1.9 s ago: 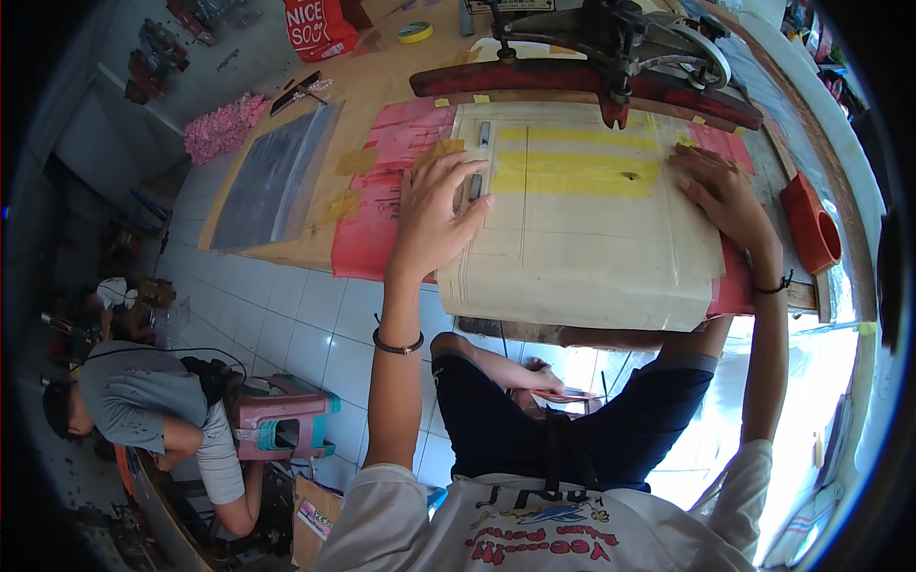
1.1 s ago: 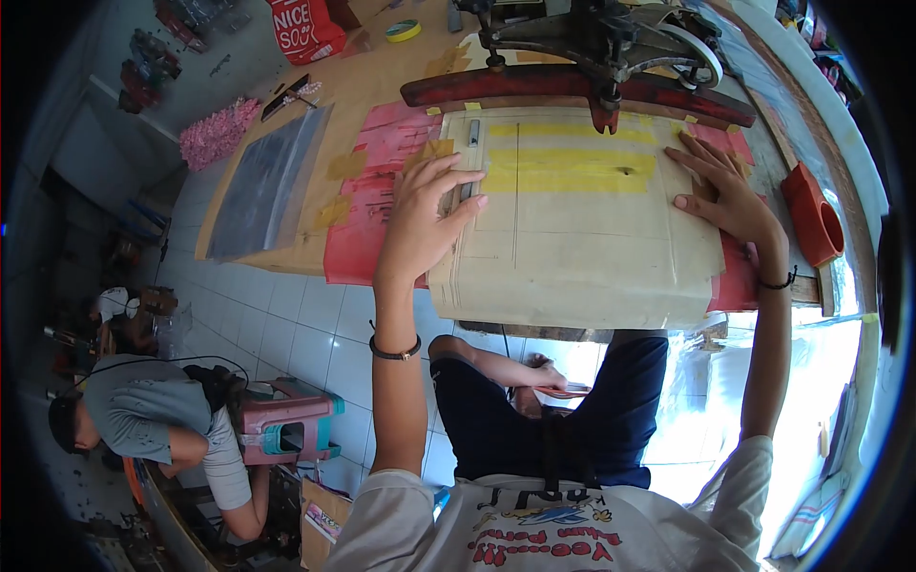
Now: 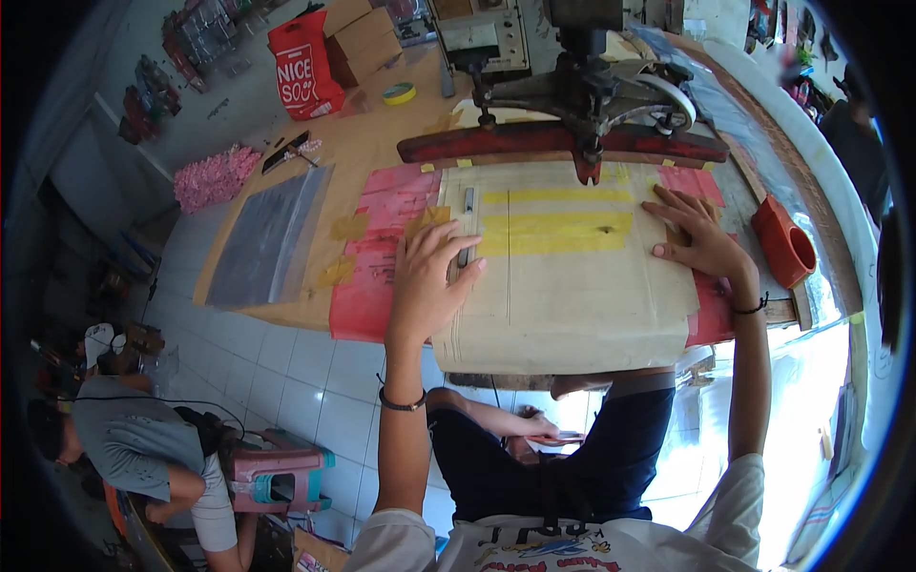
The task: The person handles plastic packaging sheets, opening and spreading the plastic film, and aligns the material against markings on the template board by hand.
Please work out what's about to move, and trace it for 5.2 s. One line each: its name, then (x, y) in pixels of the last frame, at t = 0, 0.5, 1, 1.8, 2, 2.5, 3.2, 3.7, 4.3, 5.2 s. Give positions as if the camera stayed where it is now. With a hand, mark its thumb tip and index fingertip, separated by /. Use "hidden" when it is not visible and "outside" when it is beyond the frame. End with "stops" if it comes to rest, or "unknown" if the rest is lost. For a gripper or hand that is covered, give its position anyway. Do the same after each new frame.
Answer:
clear plastic film sheet: (565, 283) (566, 279) (569, 283) (568, 281) (568, 279) (563, 267) stops
left hand: (481, 264)/(473, 240) (483, 267)/(476, 242) (483, 266)/(476, 242) (480, 264)/(475, 240) (468, 247)/(464, 222) (501, 245)/(489, 198) (496, 239)/(486, 199) (487, 236)/(486, 217) stops
right hand: (654, 257)/(648, 206) (656, 250)/(650, 208) (655, 246)/(650, 208) (663, 230)/(658, 203) (663, 218)/(659, 196) (655, 233)/(648, 204) (656, 225)/(650, 198) (664, 222)/(656, 206) (661, 224)/(652, 207) (669, 215)/(662, 204)

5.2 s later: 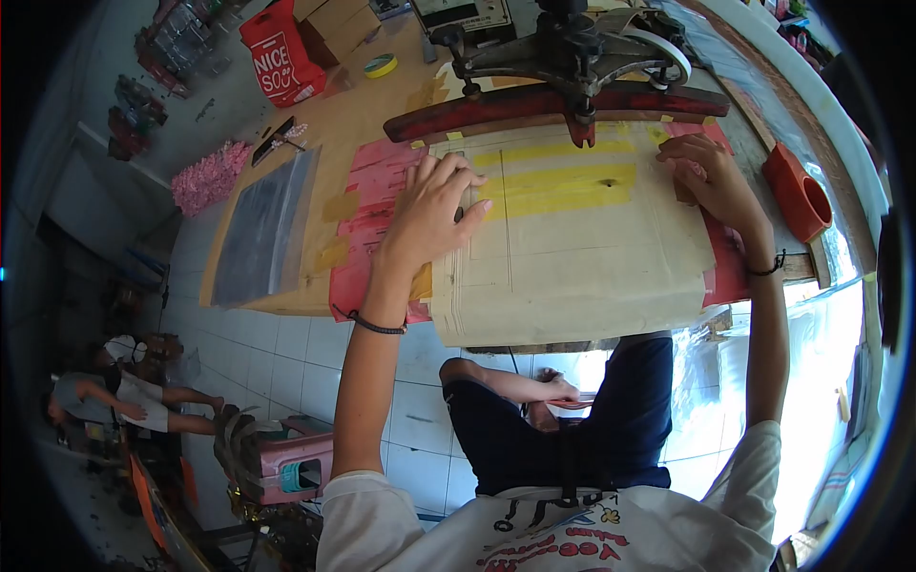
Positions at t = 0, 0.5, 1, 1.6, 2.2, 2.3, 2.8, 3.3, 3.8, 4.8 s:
clear plastic film sheet: (565, 223) (562, 224) (568, 230) (568, 236) (565, 233) (566, 232) (568, 233) (577, 231) stops
left hand: (481, 206)/(479, 184) (454, 185)/(453, 169) (451, 184)/(456, 175) (441, 175)/(449, 174) (444, 181)/(454, 176) (444, 181)/(454, 176) (444, 183)/(454, 182) (443, 183)/(453, 180) (444, 185)/(453, 182) (463, 194)/(461, 197)
right hand: (676, 165)/(666, 153) (671, 174)/(665, 165) (708, 209)/(702, 197) (703, 209)/(699, 192) (703, 206)/(698, 193) (704, 206)/(699, 193) (706, 211)/(701, 197) (712, 214)/(708, 204) stops

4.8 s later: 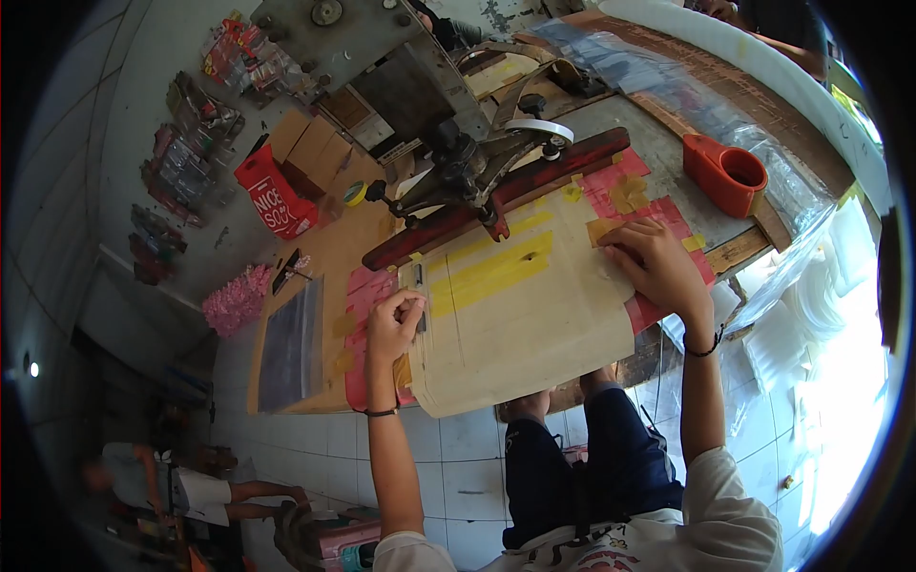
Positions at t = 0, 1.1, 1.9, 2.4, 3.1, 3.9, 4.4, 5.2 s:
clear plastic film sheet: (508, 306) (499, 308) (502, 307) (505, 306) (504, 309) (514, 321) (509, 319) (510, 327)
left hand: (420, 301)/(421, 302) (422, 305)/(421, 305) (433, 308)/(427, 296) (433, 307)/(427, 290) (433, 307)/(425, 289) (445, 325)/(434, 296) (443, 317)/(437, 281) (494, 336)/(474, 289)
right hand: (614, 252)/(610, 243) (609, 251)/(607, 243) (582, 251)/(573, 235) (555, 251)/(551, 208) unknown

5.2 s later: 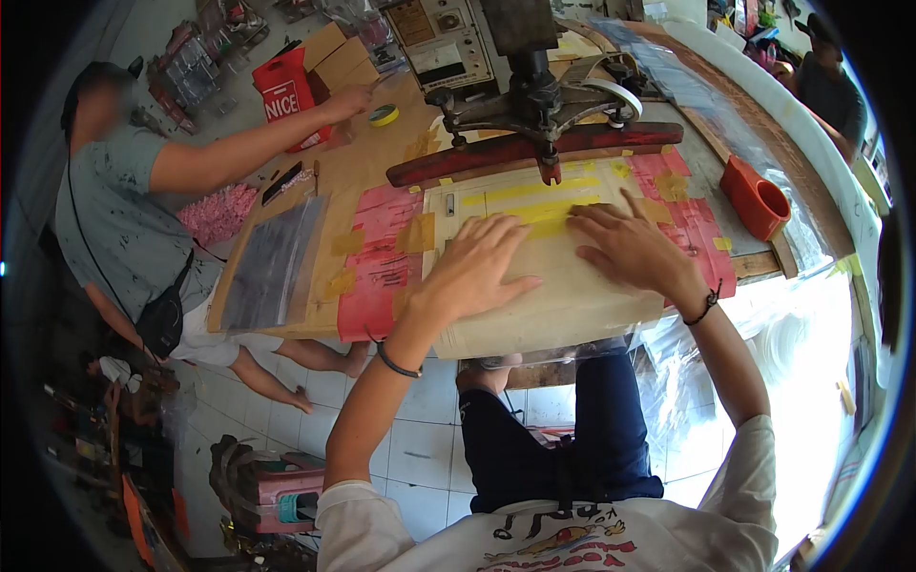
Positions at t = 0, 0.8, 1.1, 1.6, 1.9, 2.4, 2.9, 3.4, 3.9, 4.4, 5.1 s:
clear plastic film sheet: (551, 275) (553, 271) (552, 271) (548, 274) (550, 272) (552, 264) (544, 253) stops
left hand: (536, 279)/(523, 226) (511, 256)/(480, 219) (506, 259)/(476, 221) (545, 257)/(519, 215) (518, 258)/(489, 219) (512, 228)/(486, 198) (506, 221)/(481, 191) (501, 218)/(478, 188) (482, 211)/(473, 197) (488, 215)/(474, 210) (491, 213)/(473, 195)
right hand: (581, 251)/(574, 220) (634, 235)/(640, 198) (640, 230)/(646, 194) (565, 250)/(566, 212) (643, 230)/(651, 198) (589, 238)/(581, 207) (577, 213)/(569, 183) (574, 202)/(566, 179) (593, 221)/(583, 190) (594, 226)/(584, 193) (590, 214)/(585, 185)

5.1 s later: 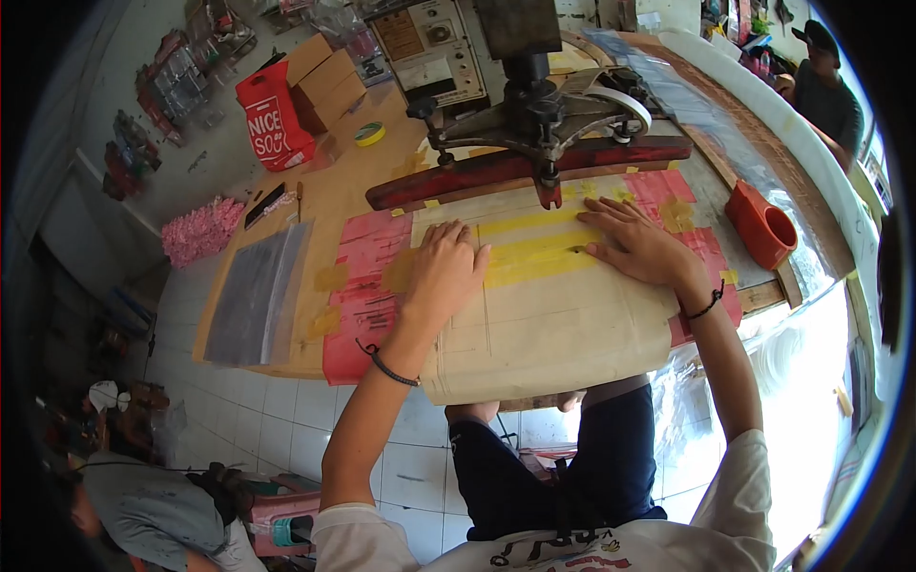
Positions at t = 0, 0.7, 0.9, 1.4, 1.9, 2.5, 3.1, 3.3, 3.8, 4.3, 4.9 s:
left hand: (485, 248)/(465, 228) (448, 252)/(434, 242) (453, 255)/(432, 243) (459, 262)/(432, 243) (451, 253)/(430, 241) (462, 264)/(432, 240) (462, 264)/(432, 243) (460, 263)/(432, 243) (463, 262)/(432, 243) (462, 264)/(441, 237) (461, 261)/(447, 244)
right hand: (592, 250)/(586, 216) (614, 236)/(607, 231) (612, 241)/(603, 232) (600, 267)/(591, 235) (595, 270)/(586, 235) (597, 274)/(587, 236) stops

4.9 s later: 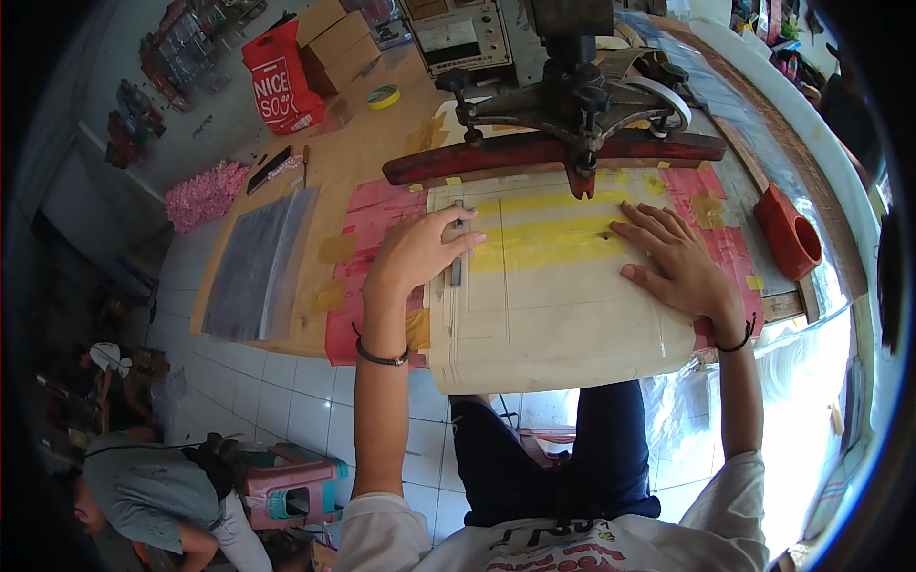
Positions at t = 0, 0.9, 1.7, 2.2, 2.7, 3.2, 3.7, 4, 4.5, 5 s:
left hand: (481, 240)/(466, 219) (481, 236)/(468, 213) (479, 237)/(467, 213) (482, 238)/(467, 214) (474, 240)/(469, 221) (496, 320)/(481, 278) (475, 364)/(464, 327) (475, 362)/(462, 328) (513, 369)/(463, 331) (503, 368)/(460, 331)

